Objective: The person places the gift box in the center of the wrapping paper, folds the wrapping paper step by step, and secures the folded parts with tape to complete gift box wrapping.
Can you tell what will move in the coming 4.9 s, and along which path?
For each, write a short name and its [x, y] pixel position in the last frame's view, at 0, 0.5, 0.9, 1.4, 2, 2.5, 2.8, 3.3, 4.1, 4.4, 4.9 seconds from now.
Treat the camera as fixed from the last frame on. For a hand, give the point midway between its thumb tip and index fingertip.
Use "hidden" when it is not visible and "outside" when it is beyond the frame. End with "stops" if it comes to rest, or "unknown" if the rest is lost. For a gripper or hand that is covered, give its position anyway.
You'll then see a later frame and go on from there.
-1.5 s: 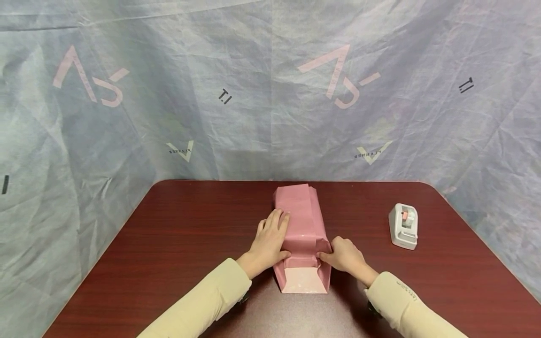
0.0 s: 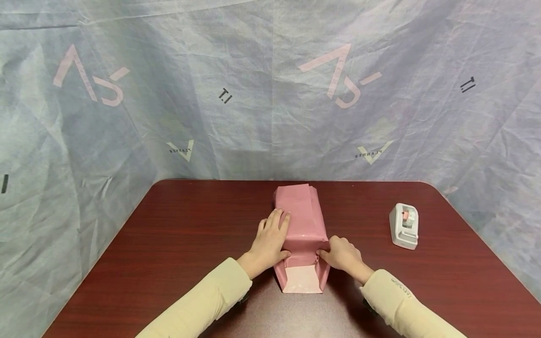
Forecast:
right hand: [325, 256] [326, 265] [327, 278] [327, 262] [308, 237] stops

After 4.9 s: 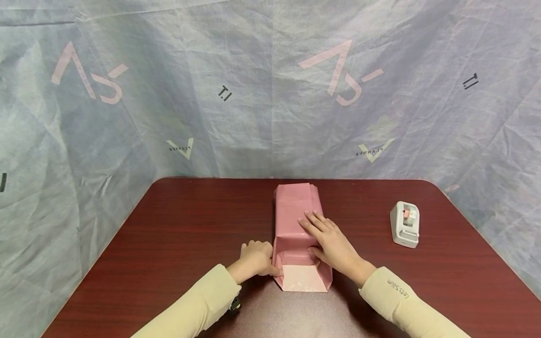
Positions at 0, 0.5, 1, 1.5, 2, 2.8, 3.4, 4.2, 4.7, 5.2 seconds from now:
left hand: [276, 271] [277, 245] [287, 229] [291, 232] unknown

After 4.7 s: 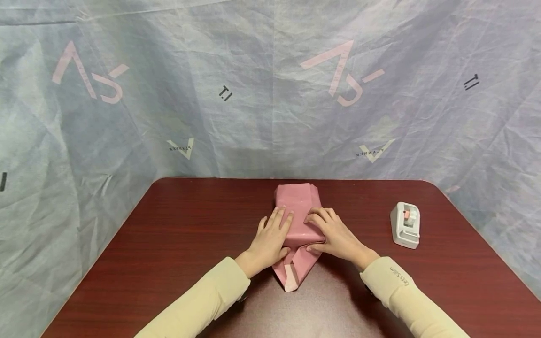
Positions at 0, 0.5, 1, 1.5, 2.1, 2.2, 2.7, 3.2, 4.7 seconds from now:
right hand: [307, 236] [306, 236] [306, 237] [308, 238] [313, 238] [313, 238] [312, 238] [315, 237] [325, 251]

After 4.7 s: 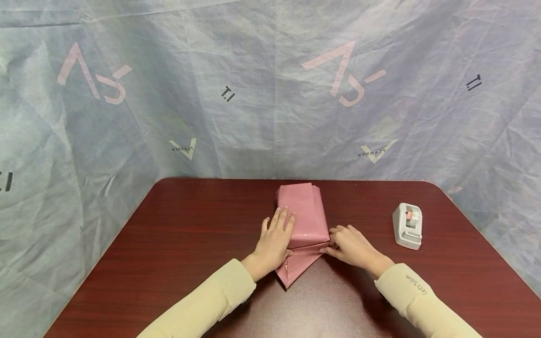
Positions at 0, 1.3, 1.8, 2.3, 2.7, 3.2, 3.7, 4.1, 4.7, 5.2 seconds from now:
right hand: [327, 252] [307, 234] stops

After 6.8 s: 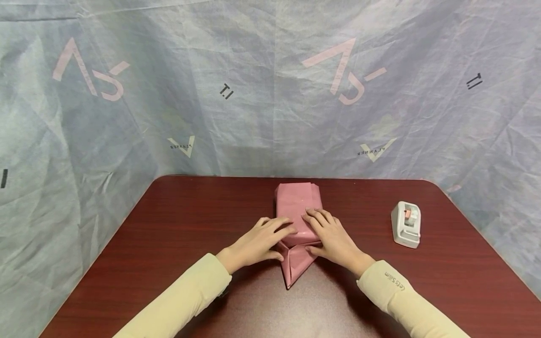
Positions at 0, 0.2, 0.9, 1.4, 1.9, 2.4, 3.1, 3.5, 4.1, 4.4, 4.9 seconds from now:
left hand: [291, 246] [290, 254] [286, 271] [286, 271] [288, 270] [293, 268] [294, 238] [286, 229] stops

